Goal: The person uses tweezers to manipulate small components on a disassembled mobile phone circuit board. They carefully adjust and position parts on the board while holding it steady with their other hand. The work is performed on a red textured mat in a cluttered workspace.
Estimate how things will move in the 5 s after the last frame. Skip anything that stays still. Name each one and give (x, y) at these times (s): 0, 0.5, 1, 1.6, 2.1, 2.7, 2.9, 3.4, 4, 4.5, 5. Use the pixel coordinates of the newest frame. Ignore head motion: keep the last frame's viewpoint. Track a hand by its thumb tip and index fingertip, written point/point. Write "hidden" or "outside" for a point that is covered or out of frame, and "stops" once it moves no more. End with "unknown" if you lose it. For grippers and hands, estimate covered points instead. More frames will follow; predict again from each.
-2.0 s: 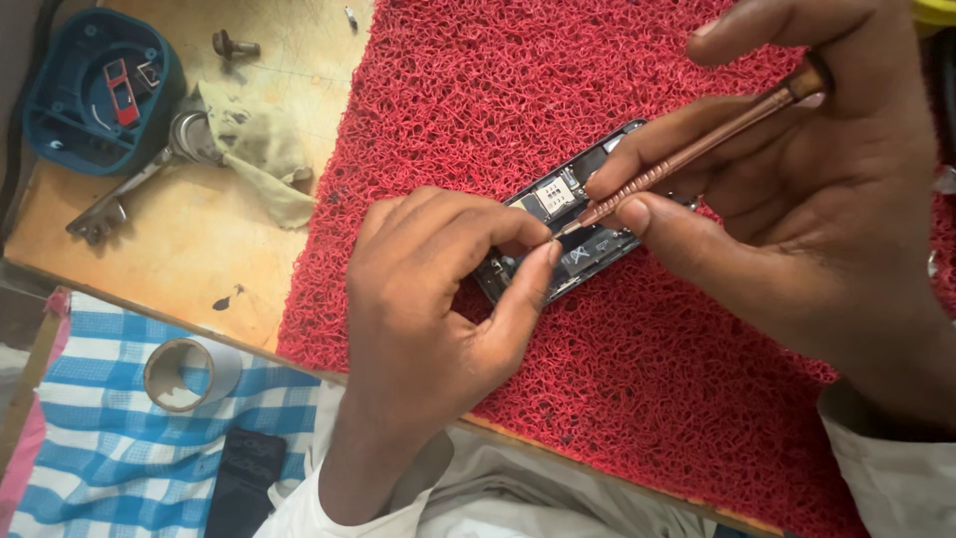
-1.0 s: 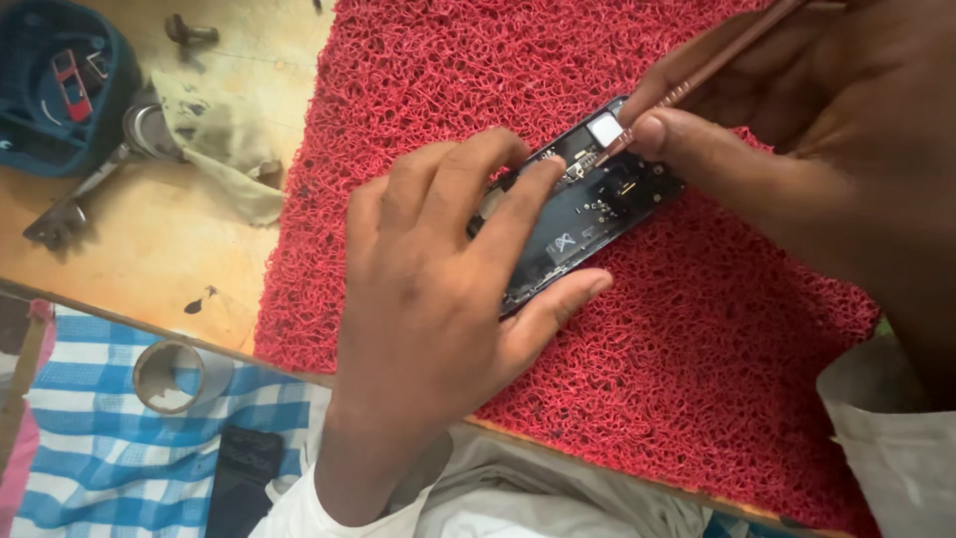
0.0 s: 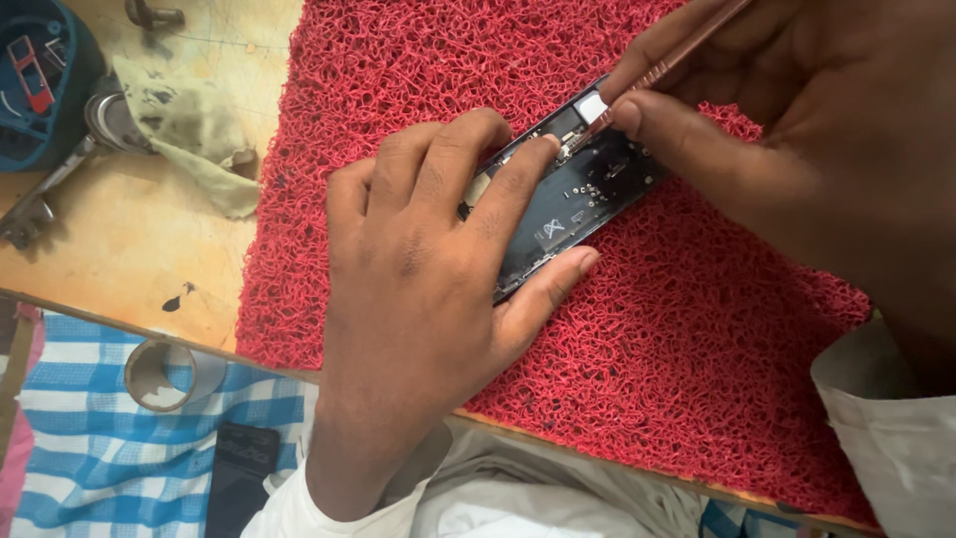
copper-colored precision screwdriver: (675, 58) (666, 83) (669, 81) (669, 84) (655, 85) (659, 76) (657, 77) (650, 85) (645, 86) (638, 87) (632, 90)
left hand: (589, 261)/(539, 140) (577, 262)/(535, 147) (583, 260)/(541, 141) (585, 260)/(540, 143) (580, 255)/(536, 146) (577, 257)/(533, 141) (579, 255)/(532, 144) (574, 255)/(532, 144) (575, 250)/(532, 139) stops
right hand: (624, 97)/(636, 70) (611, 138)/(646, 74) (619, 138)/(636, 84) (636, 122)/(622, 88) (624, 129)/(622, 91) (613, 128)/(634, 112) (619, 121)/(626, 106) (616, 124)/(631, 89) (617, 116)/(605, 104) (601, 129)/(616, 104) (578, 139)/(592, 122)

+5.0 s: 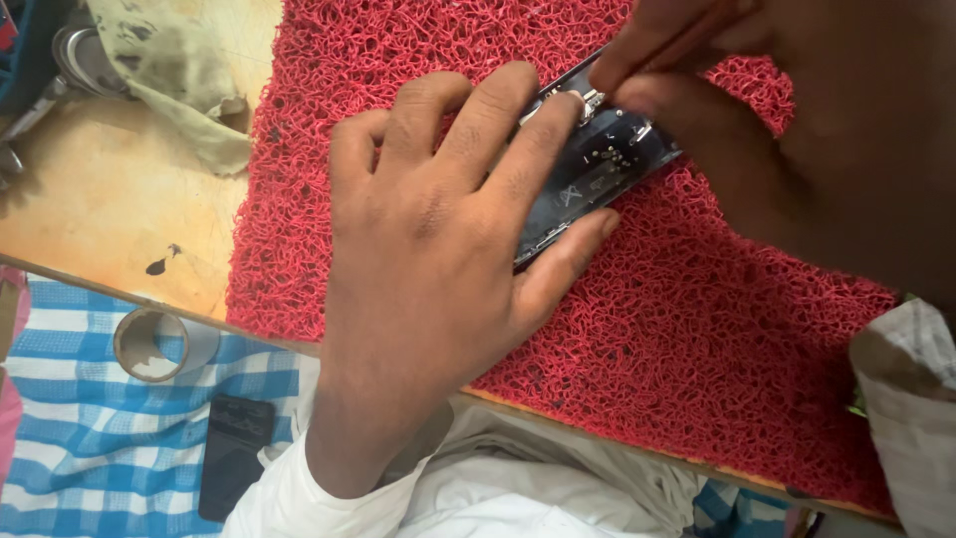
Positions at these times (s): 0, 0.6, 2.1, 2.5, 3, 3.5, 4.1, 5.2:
copper-colored precision screwdriver: (675, 46) (677, 47) (667, 37) (671, 43) (675, 49) (671, 43) (673, 57) (682, 23)
right hand: (611, 101)/(626, 84) (627, 95)/(640, 58) (654, 85)/(660, 52) (680, 66)/(673, 68) (676, 67)/(647, 69) (634, 94)/(641, 67) (680, 69)/(638, 65) (640, 73)/(682, 44)

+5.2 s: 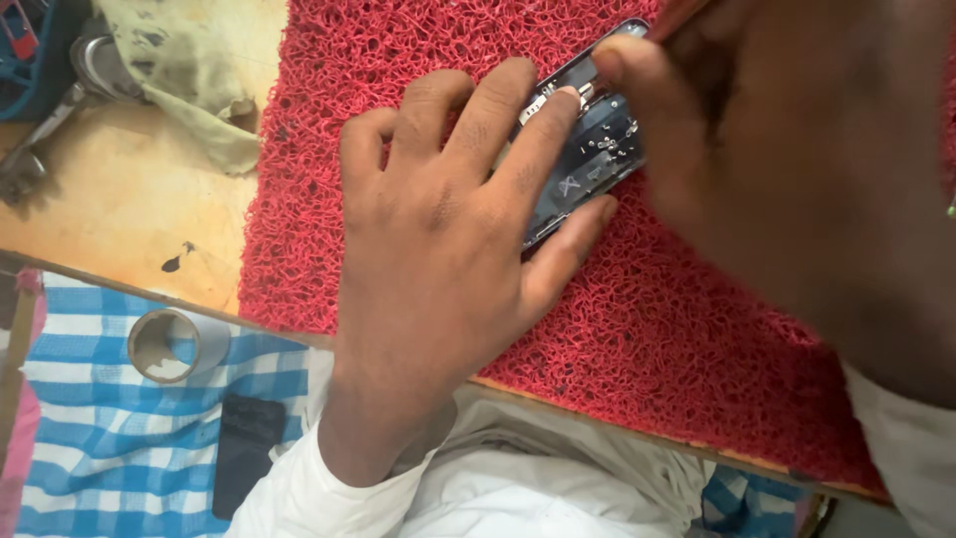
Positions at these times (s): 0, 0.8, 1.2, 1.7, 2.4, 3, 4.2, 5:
copper-colored precision screwdriver: (672, 19) (663, 36) (651, 58) (650, 53) (666, 32) (666, 38) (685, 18) outside
left hand: (593, 209)/(561, 95) (601, 210)/(561, 89) (598, 208)/(555, 86) (596, 202)/(553, 84) (602, 200)/(556, 88) (602, 198)/(558, 80) (595, 223)/(538, 85) (542, 168)/(529, 86)
right hand: (633, 70)/(673, 40) (660, 52)/(614, 53) (667, 43)/(635, 41) (637, 61)/(628, 40) (652, 33)/(614, 31) (682, 54)/(661, 66) outside/(687, 21) outside

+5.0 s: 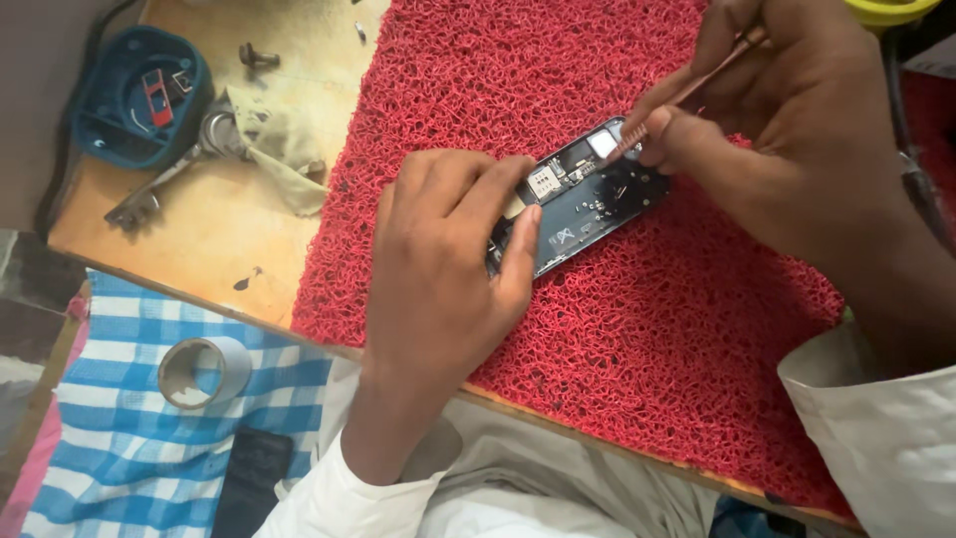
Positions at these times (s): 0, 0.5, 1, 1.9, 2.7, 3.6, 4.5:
copper-colored precision screwdriver: (690, 90) (678, 104) (679, 106) (678, 114) (642, 133) (628, 131) (622, 169)
left hand: (532, 216)/(526, 161) (529, 217)/(532, 152) (529, 214)/(522, 146) (530, 216)/(523, 164) (552, 230)/(538, 208) (498, 225)/(489, 207) (464, 230)/(464, 217)
right hand: (655, 105)/(699, 59) (658, 114)/(702, 74) (658, 122)/(693, 74) (665, 122)/(691, 91) (657, 125)/(655, 97) (637, 127)/(666, 81) (620, 185)/(643, 136)

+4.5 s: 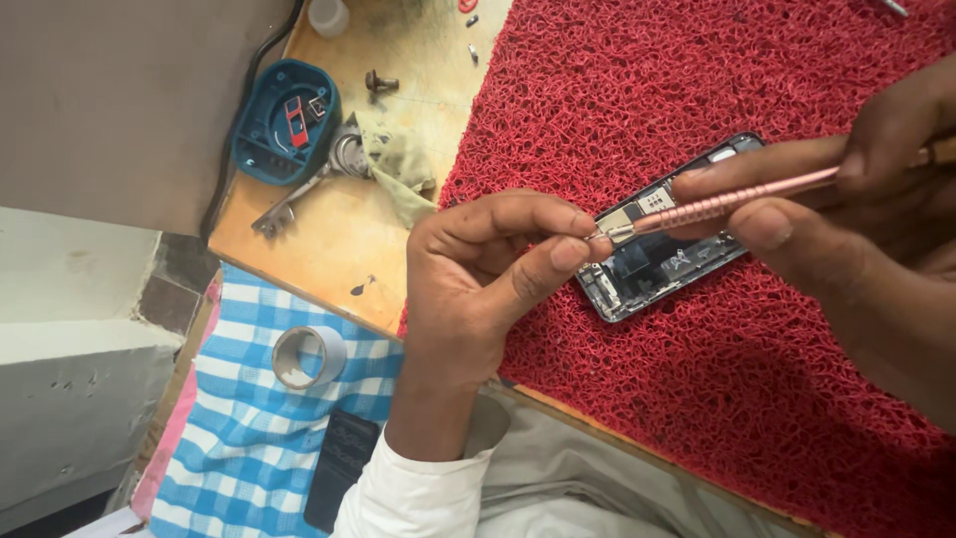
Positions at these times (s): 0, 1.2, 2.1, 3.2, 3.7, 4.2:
copper-colored precision screwdriver: (769, 190) (833, 102) (779, 169) (777, 146) (768, 148) (773, 158)
left hand: (575, 250)/(576, 236) (619, 259)/(595, 206) (646, 264)/(576, 183) (635, 264)/(601, 197) stops
right hand: (765, 208)/(802, 153) (784, 135)/(818, 10) (744, 183)/(743, 143) (754, 150)/(765, 137) (747, 155)/(755, 135) (752, 161)/(765, 149)

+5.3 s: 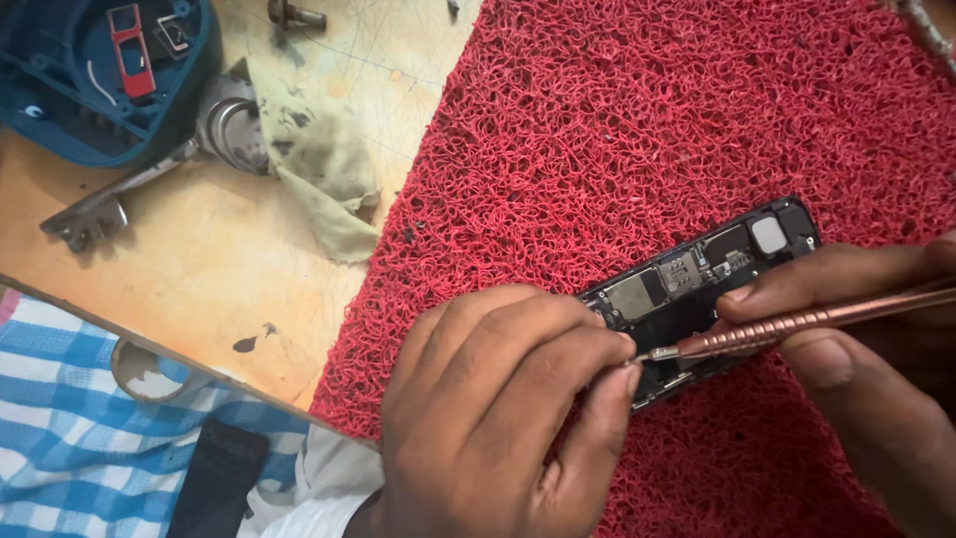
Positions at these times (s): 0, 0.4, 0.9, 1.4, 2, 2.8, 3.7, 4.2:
copper-colored precision screwdriver: (807, 321) (803, 331) (803, 333) (794, 330) (871, 239) (860, 246) (835, 247) (844, 245)
left hand: (629, 361)/(611, 342) (628, 362)/(617, 340) (624, 359)/(615, 333) (621, 349)/(609, 320) (730, 438)/(668, 290) (694, 410)/(668, 286) stops
right hand: (782, 324)/(755, 298) (781, 339)/(747, 316) (772, 336)/(748, 311) (789, 335)/(765, 301) (891, 231)/(880, 226) (837, 251)/(830, 234) (782, 238)/(777, 198) (764, 244)/(784, 219)

